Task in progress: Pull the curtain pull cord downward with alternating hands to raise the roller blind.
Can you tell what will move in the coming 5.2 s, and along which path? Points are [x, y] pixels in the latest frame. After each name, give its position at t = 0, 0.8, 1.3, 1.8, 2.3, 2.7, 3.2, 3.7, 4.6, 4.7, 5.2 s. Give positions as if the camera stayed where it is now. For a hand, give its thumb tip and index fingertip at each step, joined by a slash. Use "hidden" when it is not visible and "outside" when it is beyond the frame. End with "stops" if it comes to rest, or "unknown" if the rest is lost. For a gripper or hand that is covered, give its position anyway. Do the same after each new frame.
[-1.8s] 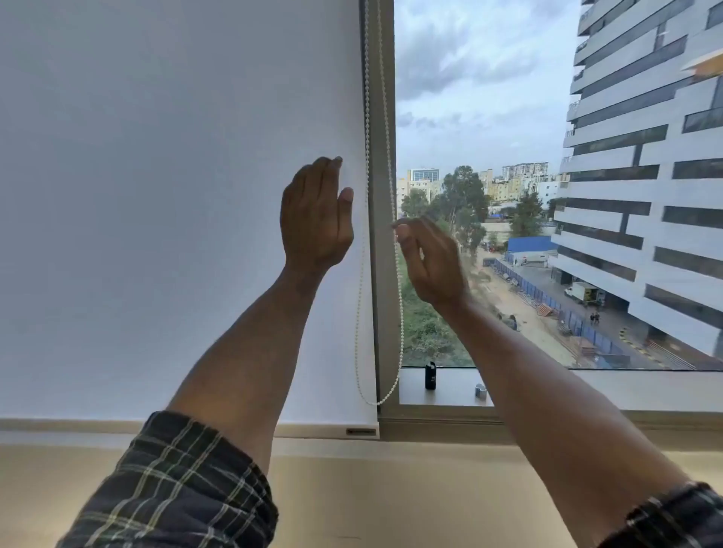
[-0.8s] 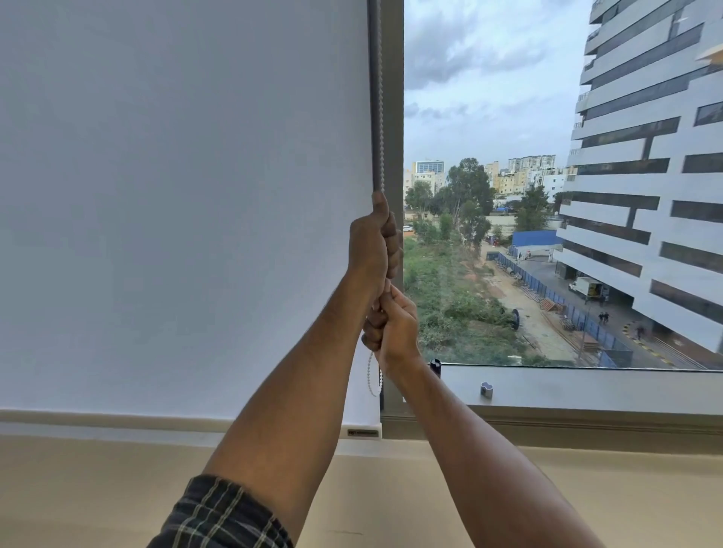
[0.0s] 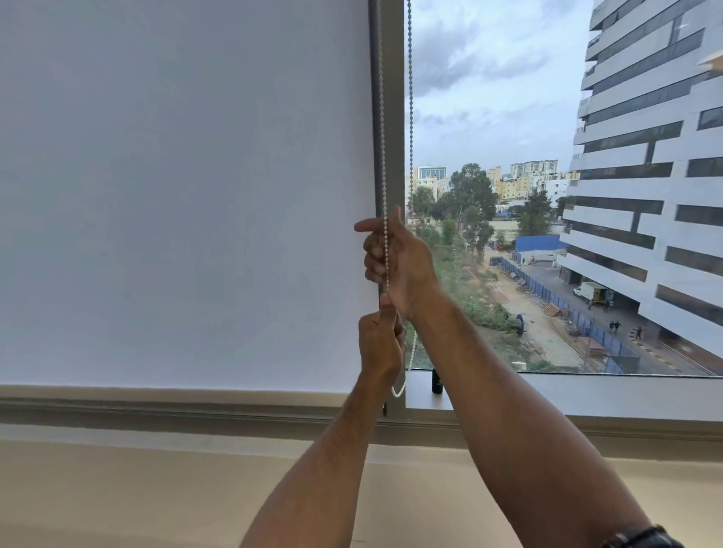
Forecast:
white beaded pull cord loop: [386, 215] [389, 199] [381, 211] [400, 214] [399, 212] [388, 210] [389, 211] [399, 202] [397, 207] [393, 207] [393, 202]
white roller blind: [188, 198] [184, 168] [182, 173] [194, 163] [195, 143] [192, 135] [181, 123] [184, 103] [183, 74] [181, 73] [179, 56]
left hand: [388, 292]/[396, 337] [379, 227]/[404, 264] [383, 281]/[403, 322] [391, 321]/[405, 361] [400, 228]/[416, 261] [394, 238]/[399, 284] [401, 304]/[396, 350] [366, 282]/[384, 297] [397, 302]/[398, 349] [394, 306]/[397, 353] [356, 264]/[386, 289]
right hand: [391, 212]/[360, 234] [386, 314]/[381, 337] [412, 259]/[387, 268] [403, 238]/[402, 275] [398, 305]/[389, 331] [397, 310]/[380, 330] [389, 225]/[375, 260] [397, 271]/[386, 306] [408, 234]/[376, 247] [392, 227]/[363, 255] [389, 264]/[375, 296]

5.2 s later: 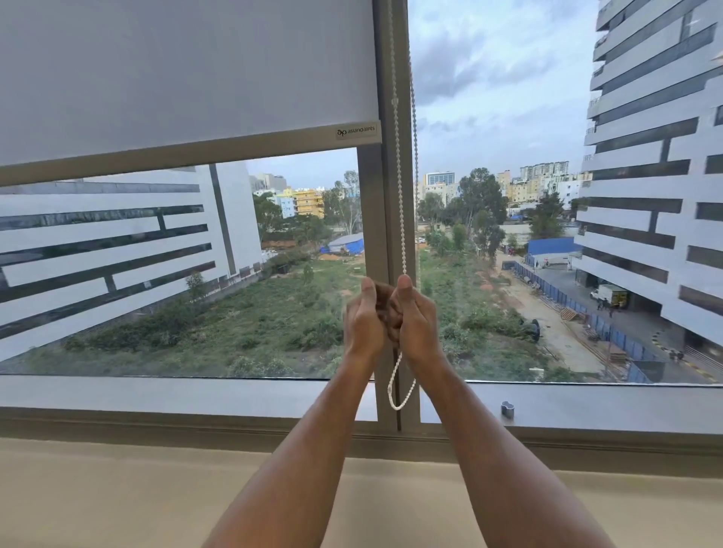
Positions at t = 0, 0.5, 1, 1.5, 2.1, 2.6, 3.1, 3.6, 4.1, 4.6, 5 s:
white beaded pull cord loop: [402, 215] [396, 214] [399, 211] [388, 215] [380, 213] [398, 212] [410, 216] [396, 216] [395, 214] [403, 211] [397, 203]
white roller blind: [188, 81] [192, 69] [167, 41] [158, 18] [76, 12] hidden hidden hidden hidden hidden hidden
left hand: [366, 278]/[397, 302] [396, 231]/[408, 279] [401, 310]/[407, 351] [362, 253]/[393, 276] [384, 251]/[399, 297] [401, 307]/[406, 343] [387, 291]/[402, 304] [396, 236]/[399, 277] [403, 294]/[408, 343] [403, 326]/[415, 342] [397, 215]/[413, 259]
right hand: [400, 277]/[386, 311] [415, 307]/[396, 320] [399, 224]/[381, 261] [385, 295]/[370, 319] [418, 284]/[405, 278] [398, 227]/[391, 269] [408, 297]/[392, 326] [397, 319]/[393, 344] [410, 233]/[386, 243] [400, 262]/[402, 298] [393, 315]/[383, 336]

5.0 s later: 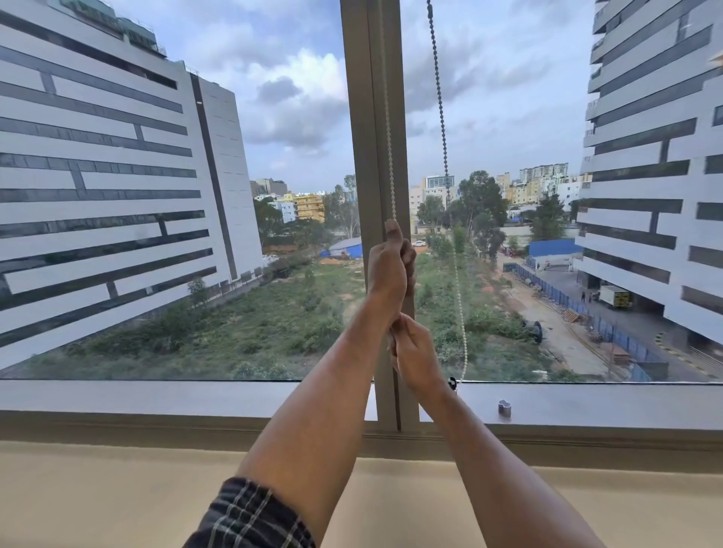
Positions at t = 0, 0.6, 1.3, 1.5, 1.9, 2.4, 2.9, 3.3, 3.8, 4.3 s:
left hand: [393, 220]/[409, 262] [394, 292]/[400, 337] [373, 246]/[403, 273] [386, 224]/[403, 263] [388, 238]/[398, 283] [389, 299]/[399, 338] [366, 224]/[402, 249] [402, 238]/[406, 284] [406, 295]/[407, 342] [367, 248]/[396, 266]
right hand: [390, 316]/[381, 336] [402, 220]/[377, 235] [395, 286]/[382, 306] [388, 312]/[377, 327] [419, 271]/[412, 258] [390, 211]/[388, 246] [388, 276]/[382, 301] [404, 321]/[391, 322] [396, 211]/[376, 239] [391, 262]/[379, 278]

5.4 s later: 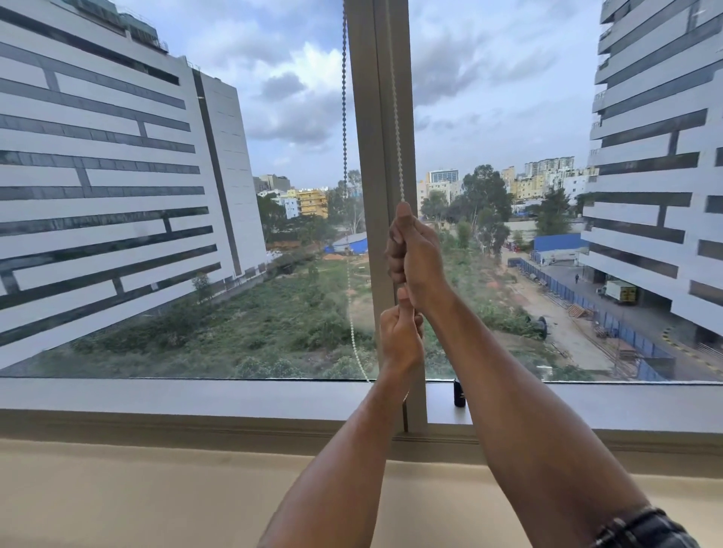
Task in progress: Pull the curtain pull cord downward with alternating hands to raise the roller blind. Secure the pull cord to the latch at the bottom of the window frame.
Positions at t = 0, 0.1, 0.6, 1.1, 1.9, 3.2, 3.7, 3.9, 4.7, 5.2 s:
white beaded pull cord loop: [402, 198] [405, 197] [397, 185] [398, 206] [416, 208] [394, 214] [409, 231] [417, 226] [439, 277] [439, 277]
left hand: [408, 285]/[416, 331] [399, 292]/[418, 328] [393, 191]/[422, 227] [397, 247]/[411, 291] [380, 269]/[411, 288] [394, 253]/[401, 294] [404, 276]/[417, 309] [410, 285]/[417, 295] [506, 382]/[499, 389] [478, 394]/[452, 372]
right hand: [399, 207]/[397, 243] [404, 207]/[405, 246] [398, 282]/[393, 306] [422, 280]/[406, 285] [407, 235]/[398, 260] [392, 173]/[383, 199] [403, 212]/[390, 227] [411, 244]/[399, 250] [508, 353]/[506, 348] [503, 397]/[512, 389]

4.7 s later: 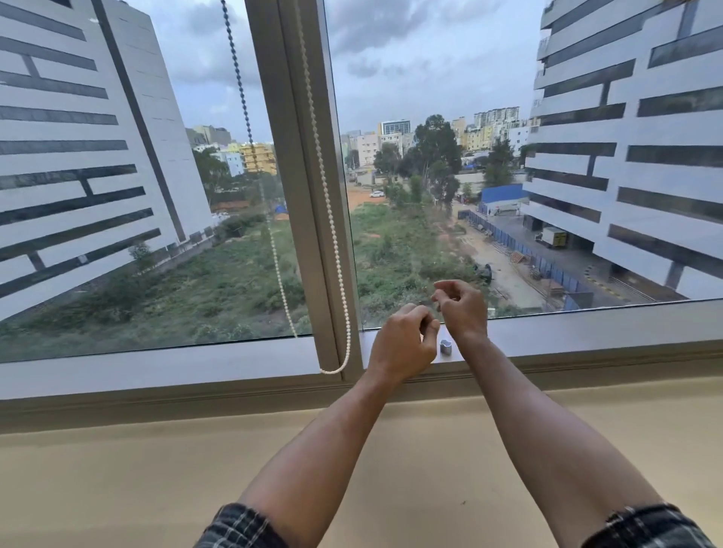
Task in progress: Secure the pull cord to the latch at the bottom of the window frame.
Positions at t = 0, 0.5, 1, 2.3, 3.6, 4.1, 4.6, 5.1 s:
white beaded pull cord loop: [328, 203] [328, 203] [328, 203] [281, 240] [347, 265] [325, 273] [346, 271] [357, 273]
black cord latch: [392, 335] [396, 333] [401, 338] [315, 398] [327, 350] [320, 347] [324, 347] [329, 346]
small silvery latch cap: [446, 348] [445, 343] [444, 339] [330, 373] [368, 342] stops
left hand: [432, 322]/[425, 330] [411, 337]/[388, 319] [405, 341]/[400, 332] [319, 400]/[327, 383] [335, 352]/[308, 340] [329, 351]/[314, 325] [333, 349]/[323, 331] [337, 350]/[327, 333]
right hand: [437, 295]/[435, 291] [435, 338]/[444, 329] [435, 343]/[436, 337] [301, 339]/[298, 357] [343, 333]/[350, 349] [339, 342]/[340, 342] [343, 340]/[344, 340] [345, 339]/[347, 343]

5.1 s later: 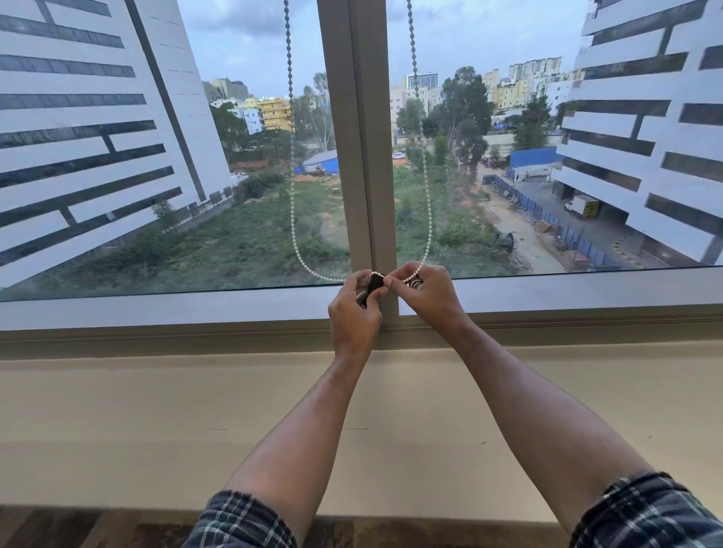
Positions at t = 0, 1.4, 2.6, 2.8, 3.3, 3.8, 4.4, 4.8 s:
white beaded pull cord loop: [429, 198] [437, 211] [441, 189] [437, 192] [451, 191] [439, 192] [432, 195] [430, 198]
black cord latch: [372, 287] [373, 286] [368, 279] [368, 278] [377, 278] [375, 280] [379, 286] [370, 313]
small silvery latch cap: [415, 282] [418, 286] [382, 256] [387, 258] [390, 255] [389, 265] [388, 272] [382, 296]
left hand: [380, 291]/[371, 274] [381, 287]/[369, 267] [376, 280]/[367, 263] [376, 280]/[366, 263] [381, 281]/[374, 264] [380, 284]/[371, 263] [383, 289]/[379, 277] [384, 314]/[372, 308]
right hand: [388, 281]/[390, 285] [393, 277]/[395, 280] [374, 260]/[379, 252] [379, 265]/[386, 255] [388, 268]/[391, 250] [386, 276]/[390, 263] [385, 275]/[389, 276] [385, 299]/[401, 308]

